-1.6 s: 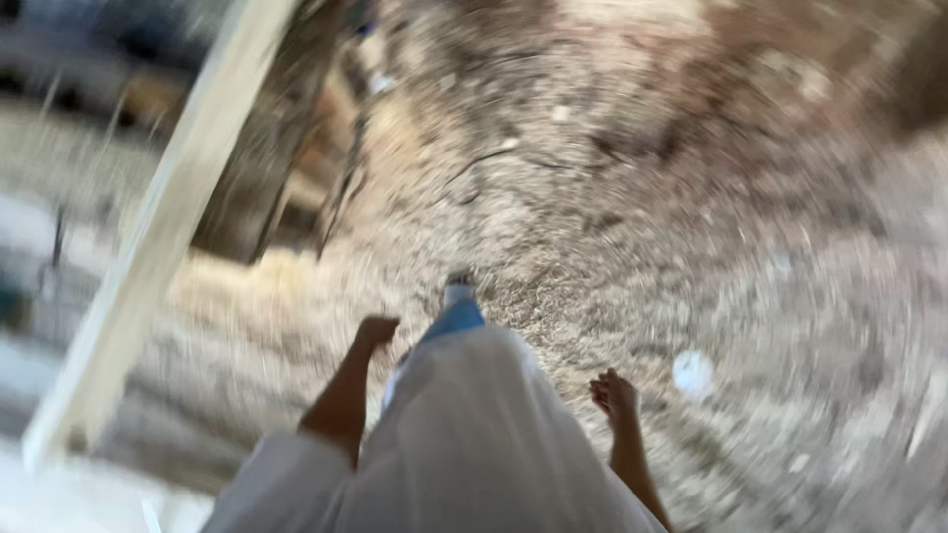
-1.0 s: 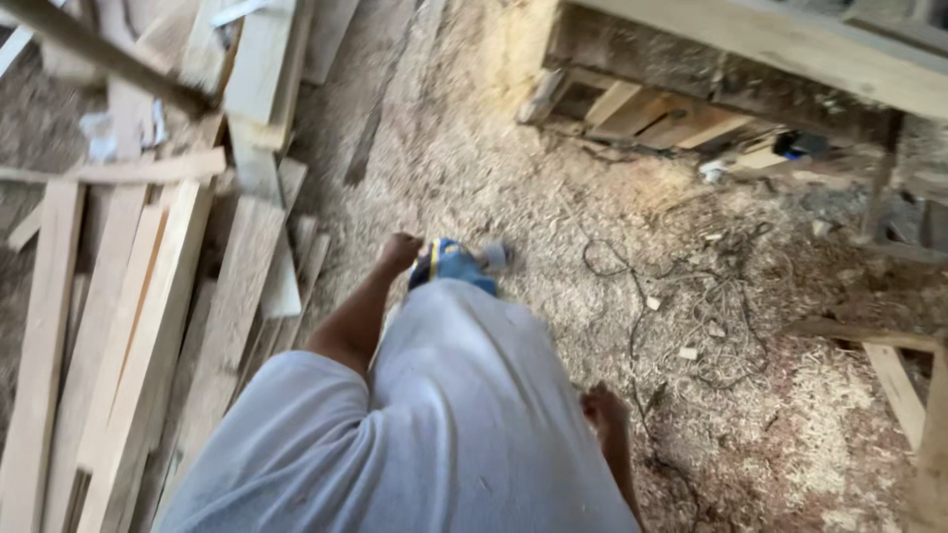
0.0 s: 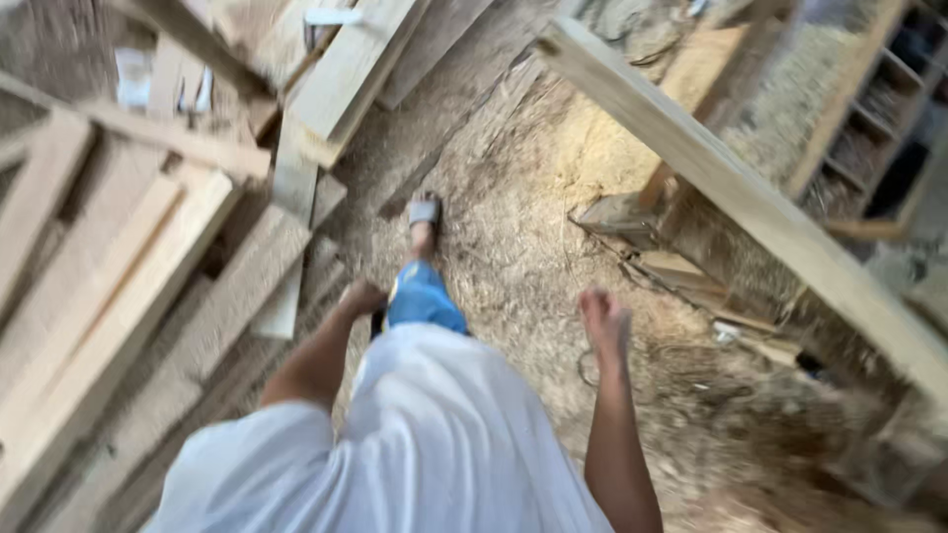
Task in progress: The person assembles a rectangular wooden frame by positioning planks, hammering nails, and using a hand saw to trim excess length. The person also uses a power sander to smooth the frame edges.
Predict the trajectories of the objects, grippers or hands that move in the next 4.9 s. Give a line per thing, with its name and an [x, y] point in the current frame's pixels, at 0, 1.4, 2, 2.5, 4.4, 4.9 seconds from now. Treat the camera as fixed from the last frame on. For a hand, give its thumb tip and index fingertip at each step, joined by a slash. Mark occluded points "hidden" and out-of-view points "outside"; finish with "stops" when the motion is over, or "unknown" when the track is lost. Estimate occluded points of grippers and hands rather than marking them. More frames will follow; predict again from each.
left hand: [394, 298]/[382, 301] [449, 198]/[443, 201] [409, 55]/[395, 64] outside outside outside
right hand: [588, 292]/[585, 298] [674, 115]/[675, 140] outside/[672, 25] outside outside outside

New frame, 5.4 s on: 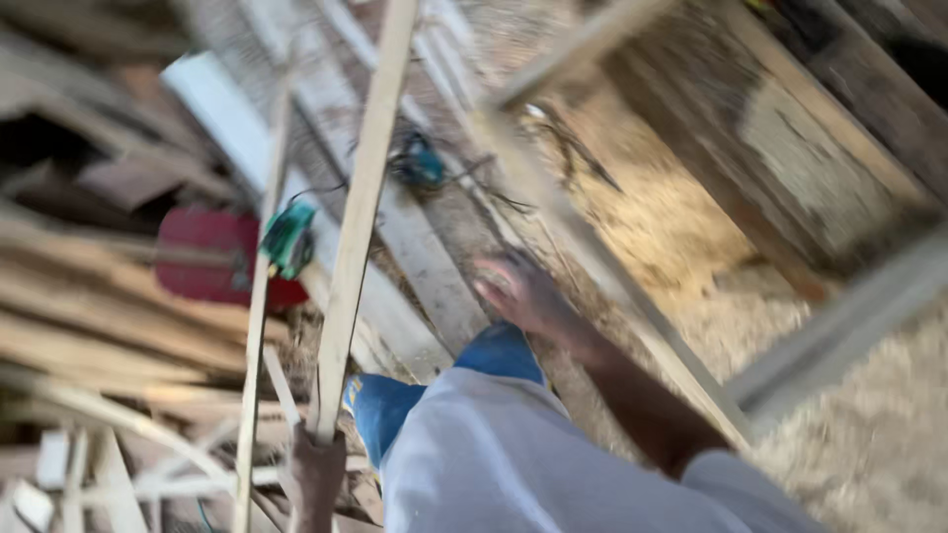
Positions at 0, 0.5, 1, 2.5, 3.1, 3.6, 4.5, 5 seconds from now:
long thin wooden strip: [355, 237] [750, 302] [704, 338] outside outside [865, 330] [935, 324] [906, 297]
left hand: [336, 429]/[310, 420] [470, 381]/[466, 390] [641, 309]/[629, 298] [696, 388]/[689, 362] [526, 330]/[501, 306] [459, 357]/[427, 334] [703, 311]/[689, 301] [647, 297]/[659, 285]
right hand: [488, 290]/[488, 271] [805, 265]/[856, 201] [847, 404]/[861, 392] outside outside [869, 279]/[841, 273] [750, 279]/[750, 290] [731, 252]/[731, 272]

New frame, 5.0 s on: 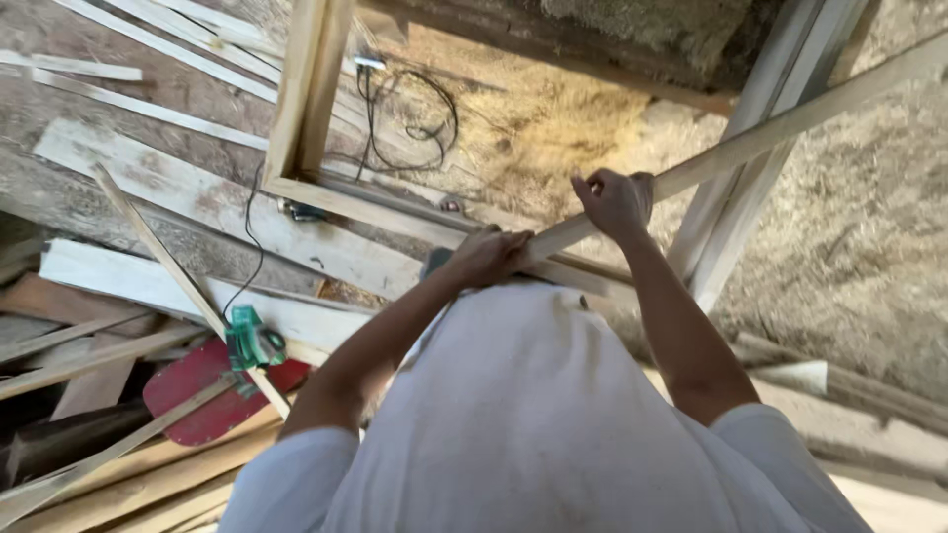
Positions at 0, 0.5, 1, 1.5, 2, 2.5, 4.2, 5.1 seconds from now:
long thin wooden strip: [733, 152] [774, 139] [773, 148] [777, 145] [783, 146] [789, 149] [591, 269] [606, 269]
black claw hammer: hidden hidden outside outside outside outside hidden [670, 366]
left hand: [525, 258]/[532, 236] [524, 65]/[506, 38] outside [573, 156]/[566, 141] [586, 125]/[593, 123] outside [571, 287]/[561, 280] [601, 285]/[574, 269]
right hand: [571, 173]/[587, 186] [586, 164]/[593, 182] [592, 164]/[602, 178] [602, 175]/[616, 169] [605, 174]/[630, 165] [608, 172]/[620, 174] unknown

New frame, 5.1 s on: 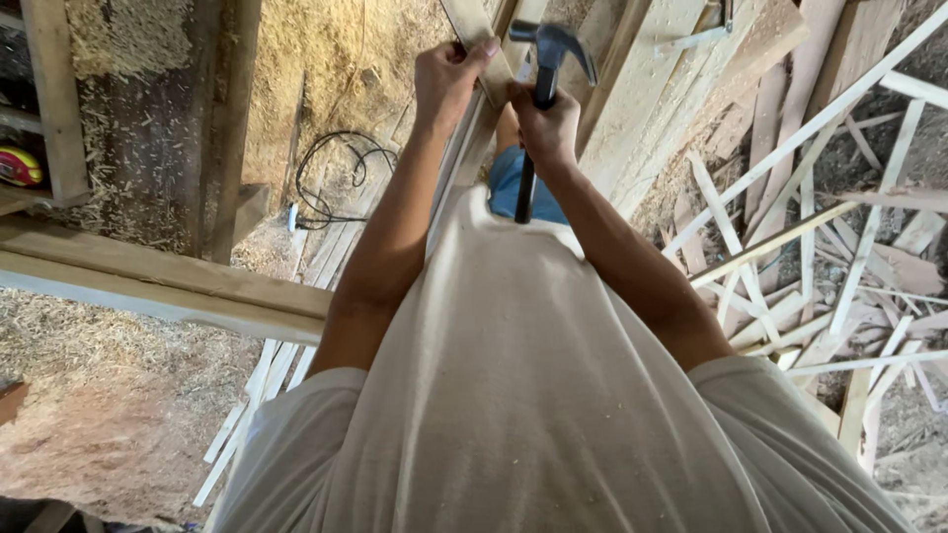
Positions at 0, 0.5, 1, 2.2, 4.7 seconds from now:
long thin wooden strip: [474, 33] [479, 53] [479, 43] [469, 8] outside
black claw hammer: [544, 92] [541, 94] [538, 90] [533, 65] [557, 91]
left hand: [495, 42]/[475, 75] [450, 88]/[451, 86] [501, 76]/[496, 71] [497, 52]/[493, 47] unknown
right hand: [511, 86]/[511, 95] [511, 87]/[512, 96] [510, 83]/[510, 93] [507, 66]/[513, 77] [528, 99]/[539, 111]

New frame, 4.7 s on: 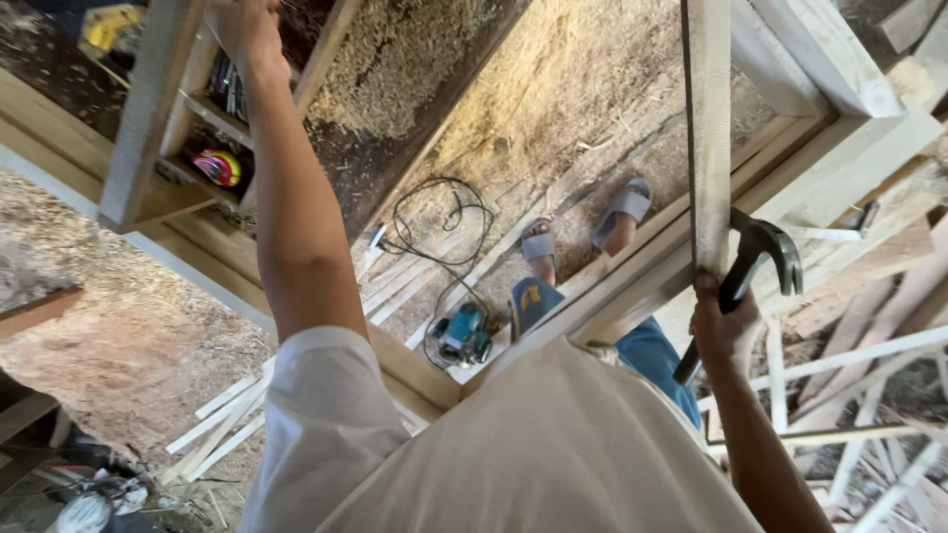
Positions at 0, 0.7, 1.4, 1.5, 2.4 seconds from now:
long thin wooden strip: [708, 126] [705, 191] [705, 226] [704, 223] [688, 199]
black claw hammer: [735, 284] [731, 266] [767, 359] [770, 362] [747, 308]
right hand: [702, 278]/[707, 290] [701, 262]/[703, 268] [749, 365]/[758, 359] [753, 371]/[763, 364] [719, 311]/[726, 315]

